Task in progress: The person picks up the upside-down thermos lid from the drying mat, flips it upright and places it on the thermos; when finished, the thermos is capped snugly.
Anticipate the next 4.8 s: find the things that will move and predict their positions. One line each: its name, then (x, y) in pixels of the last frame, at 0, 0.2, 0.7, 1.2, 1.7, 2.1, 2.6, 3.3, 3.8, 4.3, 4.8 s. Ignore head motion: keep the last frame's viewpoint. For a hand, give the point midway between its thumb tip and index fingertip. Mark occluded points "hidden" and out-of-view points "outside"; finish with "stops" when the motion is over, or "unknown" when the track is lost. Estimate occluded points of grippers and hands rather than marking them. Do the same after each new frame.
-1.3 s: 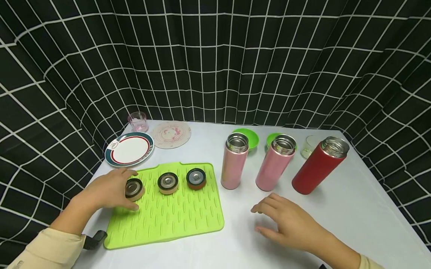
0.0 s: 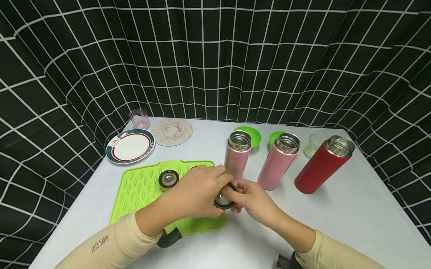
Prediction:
pink thermos lid with steel top: (224, 197) (227, 190) (226, 185) (234, 130) (239, 132) (242, 137) stops
left hand: (231, 198) (234, 193) (234, 188) (238, 135) (245, 135) stops
right hand: (228, 194) (232, 190) (235, 188) (244, 164) (233, 169) stops

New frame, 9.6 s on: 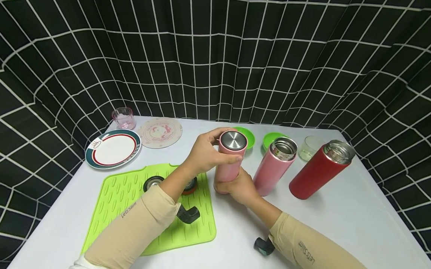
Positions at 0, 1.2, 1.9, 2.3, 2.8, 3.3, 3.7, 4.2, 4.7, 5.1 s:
pink thermos lid with steel top: (154, 183) (152, 183) (161, 183) (212, 210) (228, 201) (230, 206) (222, 195) (207, 177) (210, 172) (251, 183)
pink steel thermos: (275, 167) (275, 167) (275, 167) (275, 167) (275, 167) (275, 167) (275, 167) (273, 166) (264, 184) (246, 218)
left hand: (242, 146) (165, 174) (169, 188) (218, 210) (231, 204) (237, 209) (228, 199) (213, 182) (217, 177) (255, 188)
right hand: (223, 180) (234, 221) (232, 217) (220, 214) (232, 206) (243, 204) (275, 182) (265, 175) (255, 199) (238, 220)

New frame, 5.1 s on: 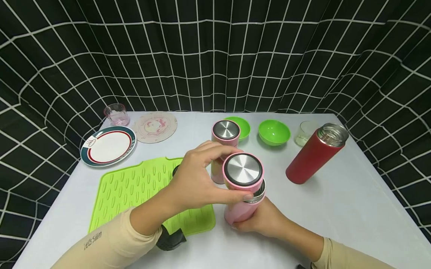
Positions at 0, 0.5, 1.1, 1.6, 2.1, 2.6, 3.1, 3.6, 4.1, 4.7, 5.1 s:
pink thermos lid with steel top: (243, 172) (253, 182) stops
left hand: (249, 177) (259, 184) stops

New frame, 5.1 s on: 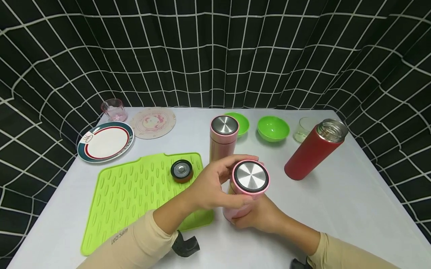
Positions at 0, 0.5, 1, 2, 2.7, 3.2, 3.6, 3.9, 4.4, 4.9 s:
pink thermos lid with steel top: (251, 179) (251, 178) (251, 178) (249, 176) (248, 175) (268, 155) (271, 133) (272, 126) stops
pink steel thermos: (240, 208) (241, 207) (240, 207) (238, 197) (236, 204) (253, 175) (258, 156) (257, 149) (261, 150) (261, 150)
left hand: (258, 179) (257, 179) (256, 180) (259, 181) (258, 181) (225, 191) (204, 199) (198, 198) (185, 172) (185, 172)
right hand: (236, 212) (236, 210) (236, 211) (237, 212) (236, 210) (250, 190) (254, 170) (256, 164) (263, 163) (271, 181)

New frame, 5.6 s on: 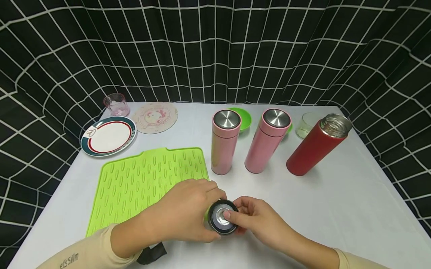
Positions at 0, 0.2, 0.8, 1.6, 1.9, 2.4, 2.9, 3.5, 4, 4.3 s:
red thermos lid with steel top: (223, 217) (226, 211) (227, 200) (213, 188) (216, 174) (270, 168) stops
red steel thermos: (319, 145) (319, 145) (319, 145) (315, 149) (284, 178) (254, 195) (254, 190) stops
left hand: (224, 218) (230, 214) (239, 205) (224, 191) (230, 178) (279, 171) (274, 171) stops
right hand: (231, 214) (233, 210) (248, 205) (301, 161) (270, 190) (247, 200) stops

